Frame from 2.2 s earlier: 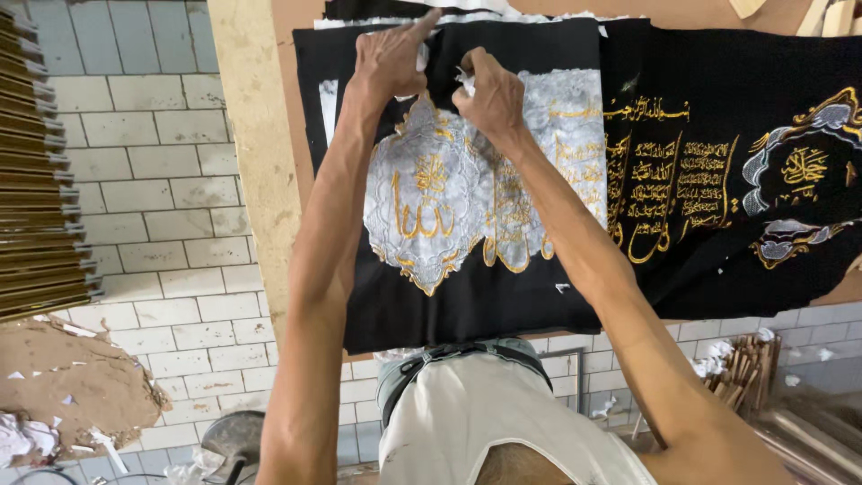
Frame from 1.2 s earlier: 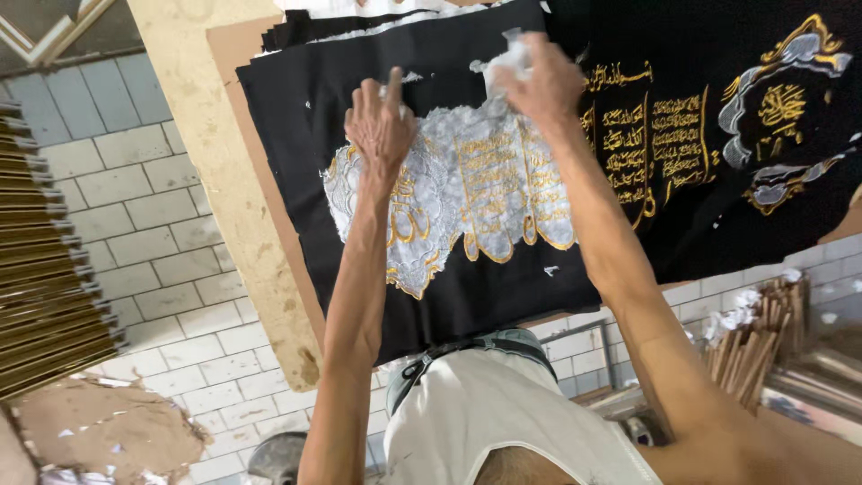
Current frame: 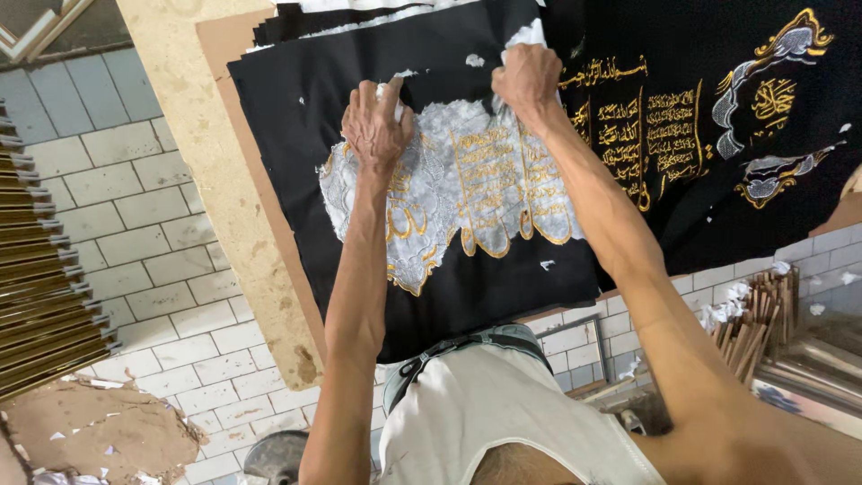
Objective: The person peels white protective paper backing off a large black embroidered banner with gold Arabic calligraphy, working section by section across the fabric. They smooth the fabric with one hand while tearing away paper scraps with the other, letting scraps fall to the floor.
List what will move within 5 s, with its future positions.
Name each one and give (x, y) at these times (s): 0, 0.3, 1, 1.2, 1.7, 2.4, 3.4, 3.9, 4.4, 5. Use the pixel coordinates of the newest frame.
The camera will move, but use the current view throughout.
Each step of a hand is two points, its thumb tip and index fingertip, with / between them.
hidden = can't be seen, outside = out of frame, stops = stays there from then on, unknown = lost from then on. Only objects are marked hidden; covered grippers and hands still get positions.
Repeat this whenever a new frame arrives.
crumpled wad of white backing paper: (523, 43) (674, 58) (450, 117) (443, 114) (613, 105) (557, 80) (603, 86) (567, 83) (579, 95) (594, 110)
small white paper scrap: (391, 100) (393, 99) (340, 129) (341, 125) (337, 118) (414, 149) (460, 115) stops
left hand: (406, 111)/(398, 78) (408, 110)/(399, 77) (356, 140)/(351, 112) (376, 119)/(353, 96) (386, 125)/(345, 94) (432, 149)/(424, 137) (473, 125)/(470, 97) stops
right hand: (503, 63)/(508, 75) (667, 60)/(680, 48) (430, 124)/(437, 94) (420, 141)/(430, 118) (598, 85)/(608, 95) (551, 68)/(548, 65) (572, 53)/(589, 57) (537, 43)/(555, 56) unknown

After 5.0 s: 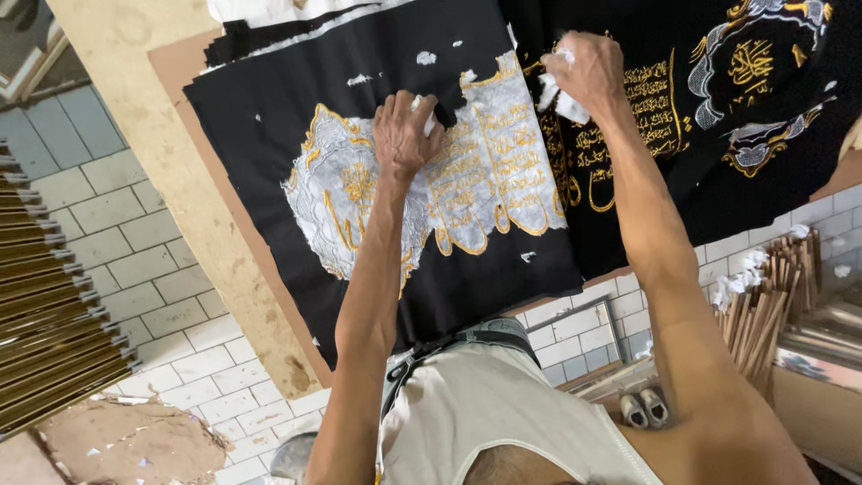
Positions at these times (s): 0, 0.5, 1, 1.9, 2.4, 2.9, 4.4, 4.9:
black banner with gold calligraphy: (393, 175) (393, 175) (393, 175) (393, 175) (393, 175) (393, 175) (432, 254) (432, 253)
crumpled wad of white backing paper: (563, 92) (722, 53) (429, 250) (501, 306) (549, 364) hidden hidden hidden
small white paper scrap: (424, 115) (421, 111) (431, 264) hidden hidden hidden hidden hidden
left hand: (438, 124)/(434, 98) (435, 115)/(433, 90) (447, 268)/(434, 256) (511, 308)/(497, 291) (394, 347)/(380, 299) (336, 354)/(343, 329) (366, 333)/(347, 315) (359, 338)/(339, 317)
right hand: (544, 41)/(564, 47) (743, 0)/outside (443, 232)/(420, 234) (517, 285)/(489, 286) (536, 356)/(553, 361) (656, 274)/(688, 242) (382, 341)/(363, 321) (400, 282)/(409, 282)

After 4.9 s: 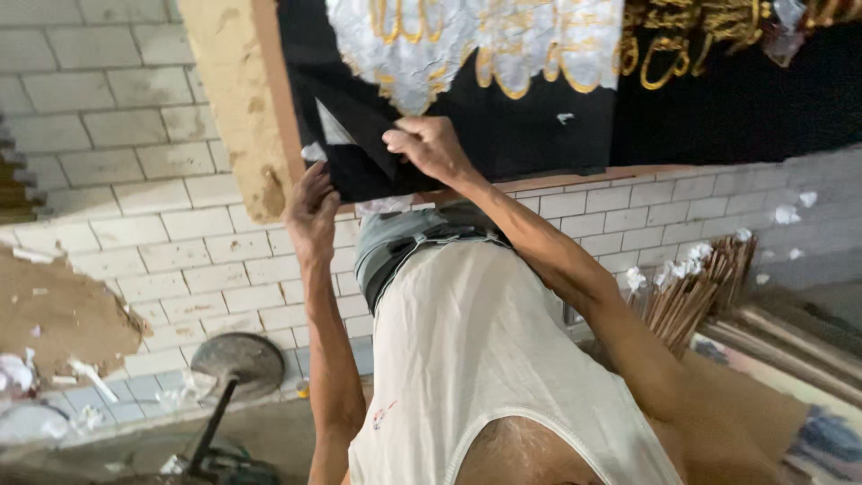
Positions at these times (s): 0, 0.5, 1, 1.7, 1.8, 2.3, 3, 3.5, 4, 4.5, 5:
black banner with gold calligraphy: (465, 74) (747, 118) (753, 72) outside stops
large torn strip of white backing paper: hidden (336, 123) (336, 123) (336, 123) (336, 123) (342, 108) (375, 51) outside (318, 13) (318, 10) outside
left hand: (335, 195)/(317, 165) (312, 188)/(302, 170) (321, 174)/(282, 160) (343, 163)/(337, 151) (349, 161)/(340, 151) (375, 146)/(349, 123) (368, 117)/(336, 91) (369, 97)/(328, 72) (348, 70)/(316, 39) (363, 51)/(316, 24) (366, 38)/(310, 14)
right hand: (402, 132)/(410, 140) outside unknown

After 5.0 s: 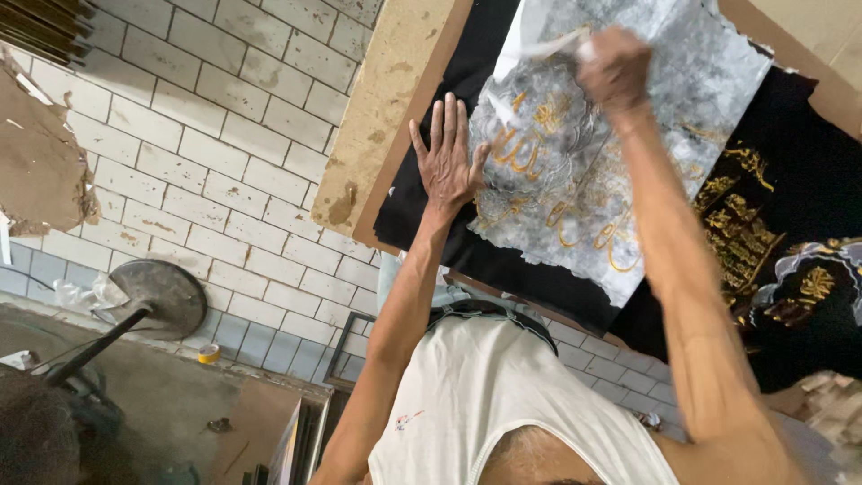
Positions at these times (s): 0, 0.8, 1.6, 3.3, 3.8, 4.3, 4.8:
large torn strip of white backing paper: (559, 47) (525, 59) outside hidden hidden (817, 165) hidden
left hand: (488, 140)/(458, 100) (503, 101)/(475, 52) (539, 51)/outside (562, 31)/outside (639, 212)/(666, 169) (669, 208)/(687, 118) (447, 88)/(442, 82)
right hand: (564, 37)/(569, 54) (508, 42)/(518, 53) outside unknown

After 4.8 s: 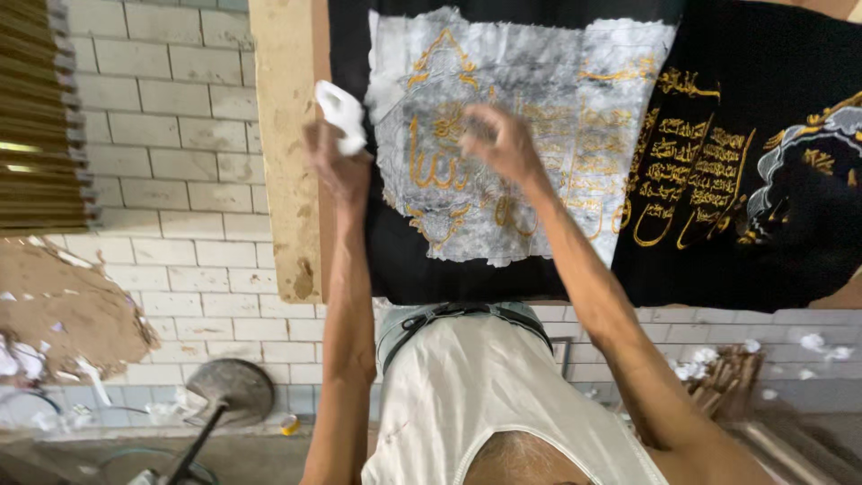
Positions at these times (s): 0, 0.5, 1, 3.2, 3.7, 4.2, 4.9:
folded white paper piece: (342, 115) (351, 139) (410, 157) (311, 80) (311, 79) (311, 79) (349, 129)
bunch of torn white paper scraps: hidden hidden hidden (394, 55) (388, 67) (417, 58) (504, 9)
left hand: (353, 137)/(343, 136) (358, 151)/(347, 123) (418, 167)/(400, 140) (366, 15)/outside unknown

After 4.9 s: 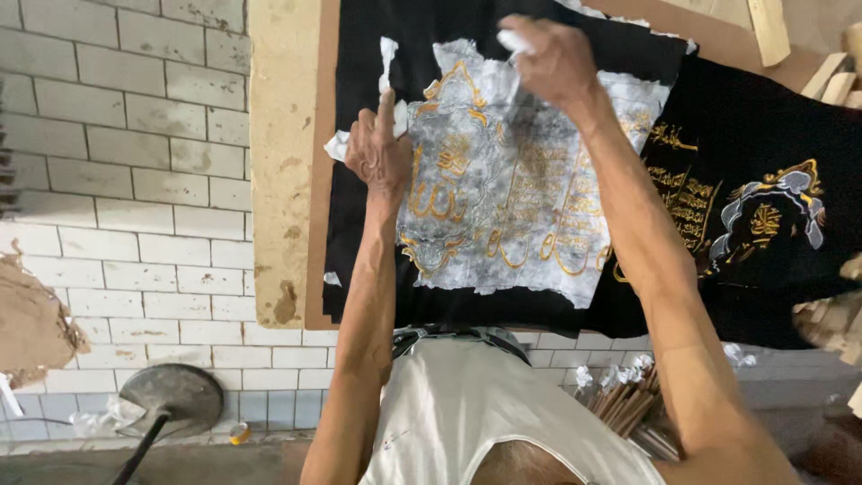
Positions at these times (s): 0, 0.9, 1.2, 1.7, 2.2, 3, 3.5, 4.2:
folded white paper piece: (343, 144) (349, 103) (367, 101) (359, 101) (360, 102) (379, 107) (396, 112) (423, 110)
bunch of torn white paper scraps: (516, 42) (562, 26) (485, 72) (519, 75) (469, 61) (559, 107) (556, 107) (552, 116)
left hand: (397, 126)/(389, 83) (428, 82)/(414, 29) (448, 104)/(445, 52) (453, 98)/(443, 47) (452, 98)/(445, 46) (445, 103)/(439, 51) (441, 118)/(447, 76) (512, 142)/(526, 125)
right hand: (524, 43)/(499, 20) (552, 20)/(545, 25) (484, 80)/(474, 64) (504, 82)/(503, 75) (471, 78)/(473, 69) (538, 97)/(556, 106) (527, 119)/(560, 84) (551, 83)/(563, 110)

